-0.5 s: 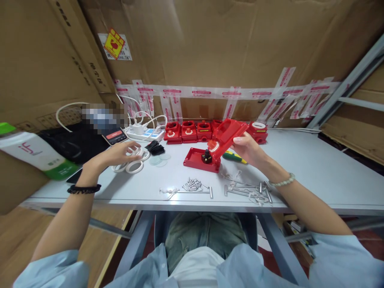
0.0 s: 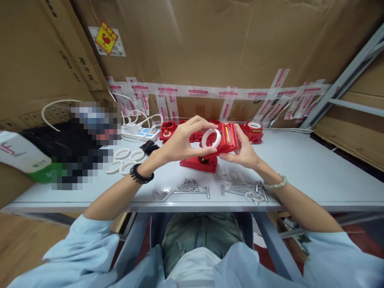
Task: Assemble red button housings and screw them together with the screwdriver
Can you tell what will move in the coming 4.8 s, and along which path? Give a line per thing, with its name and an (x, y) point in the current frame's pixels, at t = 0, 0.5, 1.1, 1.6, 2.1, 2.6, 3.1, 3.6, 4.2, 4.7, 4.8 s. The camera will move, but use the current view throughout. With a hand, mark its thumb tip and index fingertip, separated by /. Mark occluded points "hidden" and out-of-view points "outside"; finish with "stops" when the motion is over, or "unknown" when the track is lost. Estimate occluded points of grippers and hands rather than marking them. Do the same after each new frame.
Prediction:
right hand: (218, 157)/(224, 129) (214, 161)/(222, 131) stops

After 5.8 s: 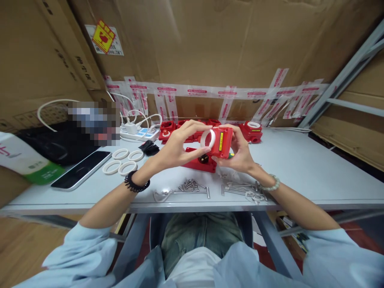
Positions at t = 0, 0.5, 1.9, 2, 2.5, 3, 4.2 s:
red housing cover: (220, 142) (221, 142) (223, 158) (223, 158) (224, 159) (229, 164) (214, 136)
white plastic ring: (208, 140) (209, 141) (212, 147) (213, 147) (214, 147) (217, 154) (224, 130)
left hand: (210, 151)/(216, 130) (209, 153)/(220, 134) (212, 160)/(227, 134) (212, 159)/(227, 132) (215, 163)/(226, 132) (217, 169)/(232, 141) (167, 148)/(164, 147)
right hand: (212, 162)/(221, 129) (212, 161)/(221, 128) (226, 148)/(215, 147) (227, 146)/(214, 148) (227, 146)/(216, 151) (231, 142)/(214, 149) (219, 144)/(224, 129)

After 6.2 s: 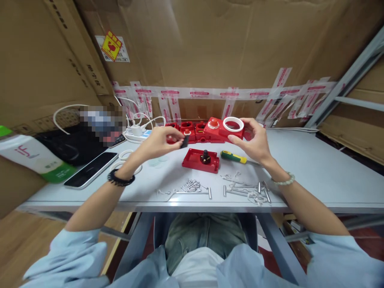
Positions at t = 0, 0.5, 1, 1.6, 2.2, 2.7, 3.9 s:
red housing cover: (223, 130) (225, 129) (223, 131) (221, 133) (216, 136) (216, 136) (211, 139)
white plastic ring: (233, 124) (235, 123) (232, 125) (230, 127) (225, 130) (225, 131) (220, 134)
black square gasket: (185, 142) (205, 152) stops
left hand: (182, 143)/(182, 140) (204, 153)/(207, 152) (206, 153)/(205, 151) (198, 170)/(203, 148) (206, 161)/(209, 148) (206, 162)/(207, 152) (164, 152)/(162, 149)
right hand: (227, 138)/(235, 123) (228, 136)/(237, 122) (226, 138)/(235, 124) (224, 140)/(232, 125) (220, 144)/(228, 129) (220, 145)/(227, 129) (217, 147)/(222, 131)

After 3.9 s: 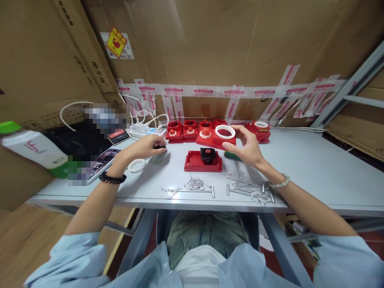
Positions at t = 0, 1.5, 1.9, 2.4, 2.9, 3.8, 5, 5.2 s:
red housing cover: (215, 138) (224, 129) (225, 129) (224, 129) (224, 129) (210, 131) (203, 152) (202, 152)
white plastic ring: (225, 132) (235, 124) (235, 123) (235, 124) (234, 125) (222, 124) (211, 148) (210, 148)
clear round disc: (164, 152) (196, 146) (208, 150) stops
left hand: (168, 149)/(166, 147) (194, 151)/(195, 144) (209, 154)/(209, 150) (209, 155)/(210, 150) (209, 155)/(210, 150) (204, 142)/(198, 120) (204, 159)/(207, 143) (204, 162)/(207, 143)
right hand: (221, 146)/(226, 129) (229, 138)/(235, 123) (230, 137)/(237, 122) (229, 137)/(236, 123) (229, 137)/(235, 124) (217, 140)/(221, 125) (210, 159)/(207, 153) (210, 160)/(207, 154)

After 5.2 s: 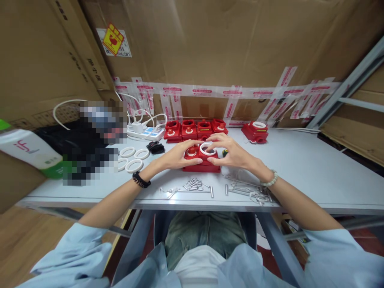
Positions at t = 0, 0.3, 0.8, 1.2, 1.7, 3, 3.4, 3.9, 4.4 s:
green and yellow screwdriver: (225, 153) (225, 153) (225, 153) (225, 153) (225, 153) (238, 141) (235, 146) (220, 158) (220, 157)
left hand: (202, 162)/(205, 144) (203, 163)/(204, 145) (202, 164)/(204, 147) (202, 169)/(204, 149) (206, 171)/(207, 152) (205, 170)/(204, 142) stops
right hand: (209, 160)/(206, 154) (209, 160)/(205, 154) (210, 160)/(206, 154) (209, 163)/(207, 156) (209, 164)/(208, 157) (235, 146)/(238, 143) (225, 140)/(231, 140) (209, 154)/(217, 153) (210, 152)/(217, 151)

